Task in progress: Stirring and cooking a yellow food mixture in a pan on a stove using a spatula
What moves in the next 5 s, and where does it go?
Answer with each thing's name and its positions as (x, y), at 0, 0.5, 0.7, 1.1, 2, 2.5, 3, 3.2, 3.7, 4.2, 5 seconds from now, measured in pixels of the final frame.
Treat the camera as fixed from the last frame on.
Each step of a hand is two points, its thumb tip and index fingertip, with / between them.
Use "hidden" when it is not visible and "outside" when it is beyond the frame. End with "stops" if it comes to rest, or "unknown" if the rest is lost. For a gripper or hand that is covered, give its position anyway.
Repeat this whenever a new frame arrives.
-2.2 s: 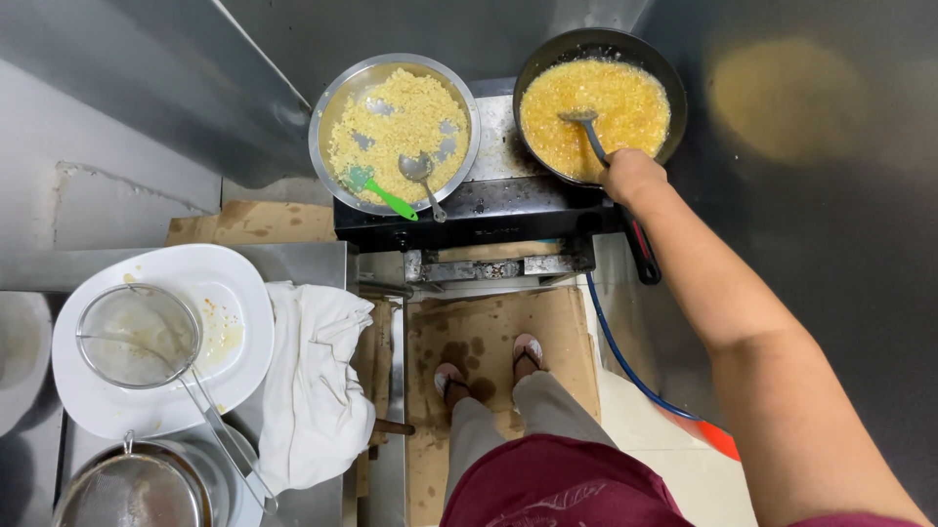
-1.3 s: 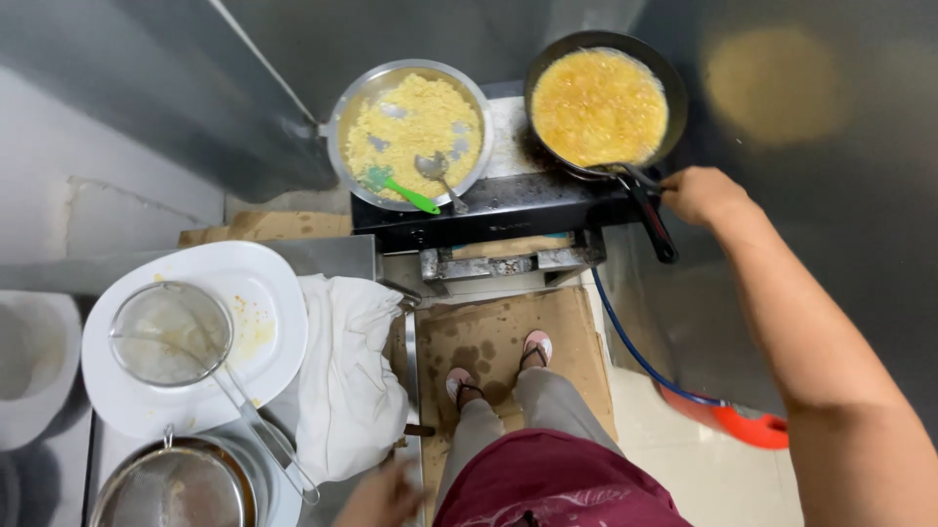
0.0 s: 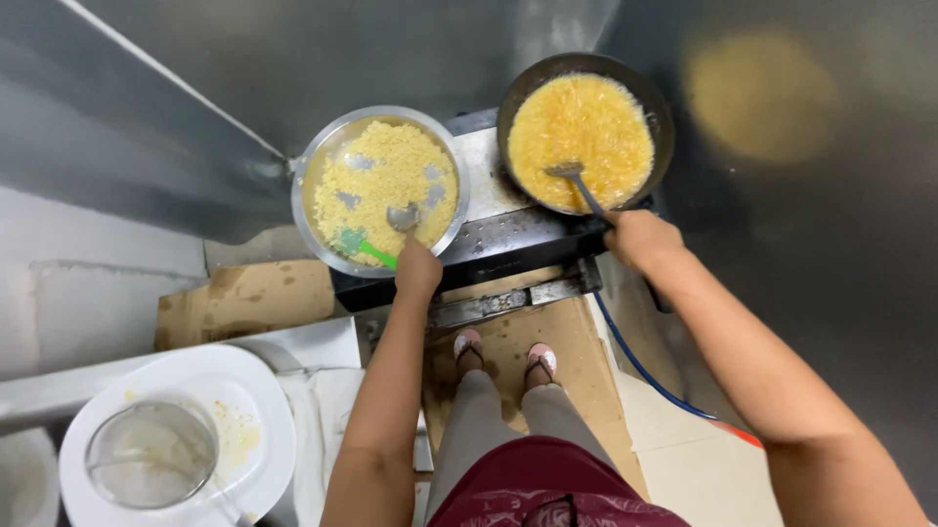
dark slotted spatula: (588, 196) (636, 189) (641, 190) (634, 203) (607, 171) (582, 163) (614, 209) (621, 199) (599, 142) (598, 185) (625, 211)
metal serving spoon: (407, 230) (323, 195) (331, 193) (403, 215) (403, 211) (386, 218) (402, 229) (406, 227) (404, 232) (421, 212) (553, 133)
left hand: (427, 253)/(417, 244) (329, 226)/(319, 216) (340, 227)/(341, 219) (381, 245)/(394, 225) (390, 232)/(395, 223) (376, 242)/(378, 232) (392, 250)/(392, 239) (397, 251)/(399, 240) (399, 256)/(398, 245) (411, 236)/(412, 224) (537, 176)/(537, 158)
right hand: (608, 233)/(605, 223) (671, 223)/(665, 204) (673, 225)/(669, 208) (675, 235)/(667, 218) (627, 207)/(624, 192) (596, 197)/(594, 185) (642, 239)/(637, 225) (645, 229)/(640, 213) (608, 177)/(610, 162) (617, 221)/(612, 206) (652, 248)/(643, 231)

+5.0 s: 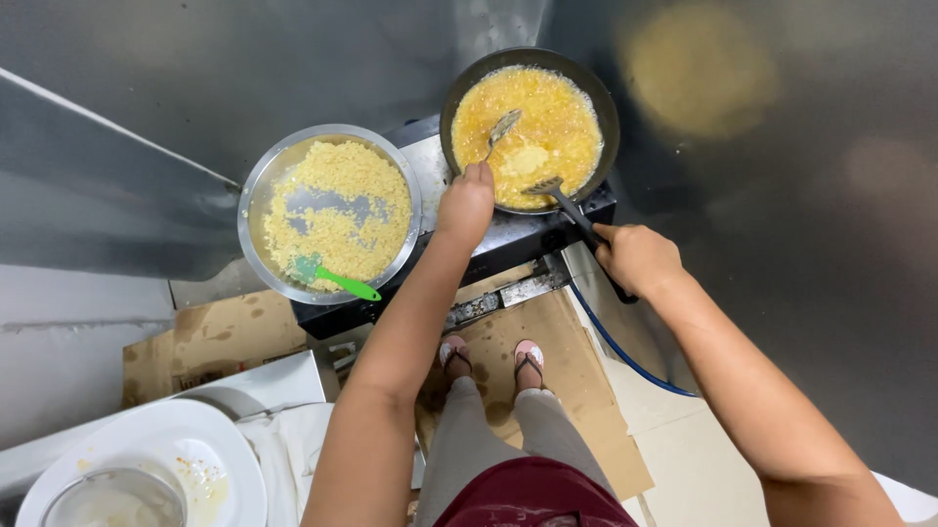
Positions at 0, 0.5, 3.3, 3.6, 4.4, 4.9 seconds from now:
dark slotted spatula: (573, 212) (548, 159) (515, 132) (537, 157) (519, 221) (537, 179)
metal serving spoon: (492, 141) (349, 227) (398, 272) stops
left hand: (483, 185)/(481, 167) (352, 264)/(345, 250) (498, 159)/(498, 151) (523, 186)/(521, 188) (493, 231)/(490, 239) (518, 202)/(517, 206)
right hand: (603, 247)/(594, 229) (564, 193)/(561, 180) outside (670, 342)/(698, 296) (610, 286)/(616, 252) (611, 286)/(615, 248)

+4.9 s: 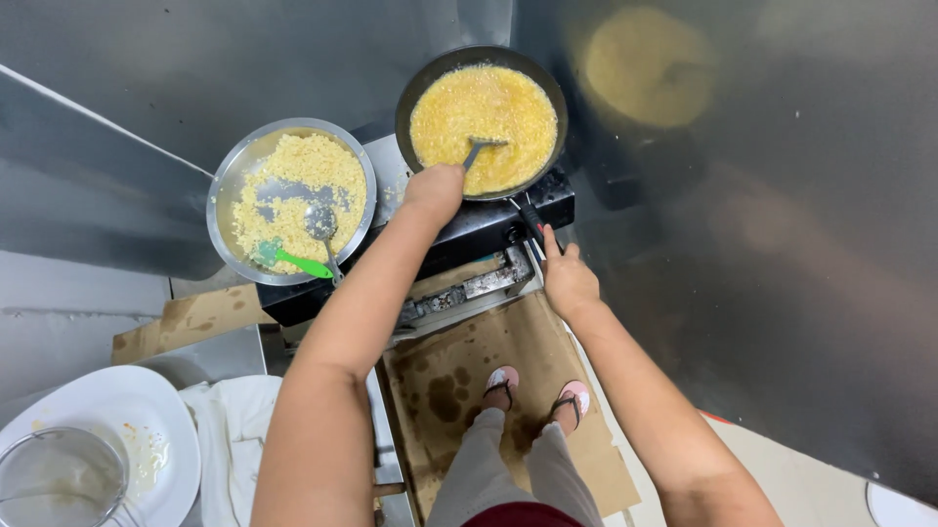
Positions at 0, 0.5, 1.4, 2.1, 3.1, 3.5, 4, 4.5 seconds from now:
dark slotted spatula: (471, 158) (460, 150) (438, 187) (461, 136) (449, 198) (468, 157) (486, 149) (461, 189)
left hand: (451, 180)/(454, 185) (447, 178)/(447, 182) (417, 203)/(421, 211) (451, 169)/(451, 168) (427, 204)/(426, 213) (453, 182)/(454, 186) (478, 179)/(480, 185) (439, 197)/(439, 204)

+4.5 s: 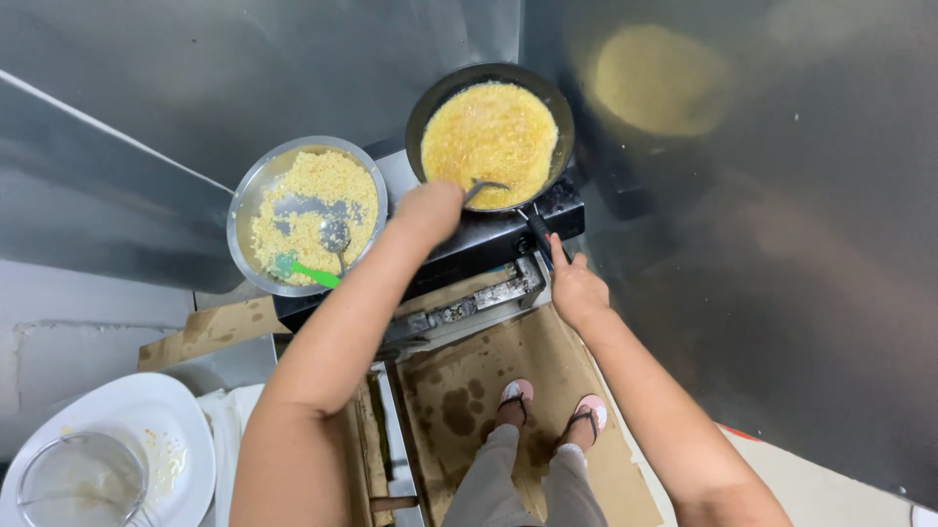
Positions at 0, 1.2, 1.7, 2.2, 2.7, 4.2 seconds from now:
dark slotted spatula: (471, 195) (465, 174) (470, 183) (480, 192) (489, 188) (486, 170)
left hand: (449, 203)/(449, 210) (463, 205)/(462, 207) (470, 214)/(471, 219) (478, 218)/(481, 226) (487, 214)/(489, 219) (480, 200)/(480, 205)

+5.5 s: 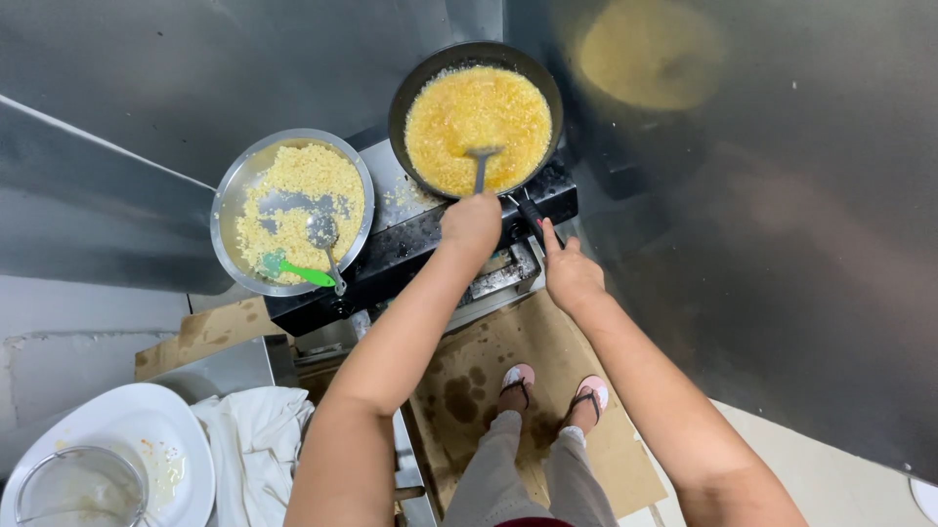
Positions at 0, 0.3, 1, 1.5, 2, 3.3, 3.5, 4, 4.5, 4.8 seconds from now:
dark slotted spatula: (479, 176) (456, 170) (460, 152) (438, 196) (454, 135) (433, 189) (447, 192) (479, 134) (460, 152) (447, 182)
left hand: (482, 204)/(483, 209) (465, 204)/(465, 208) (452, 175)/(447, 175) (411, 218)/(418, 224) (438, 162)/(442, 163) (411, 196)/(407, 200) (430, 202)/(428, 208) (466, 163)/(466, 164) (445, 181)/(450, 185) (427, 203)/(433, 211)

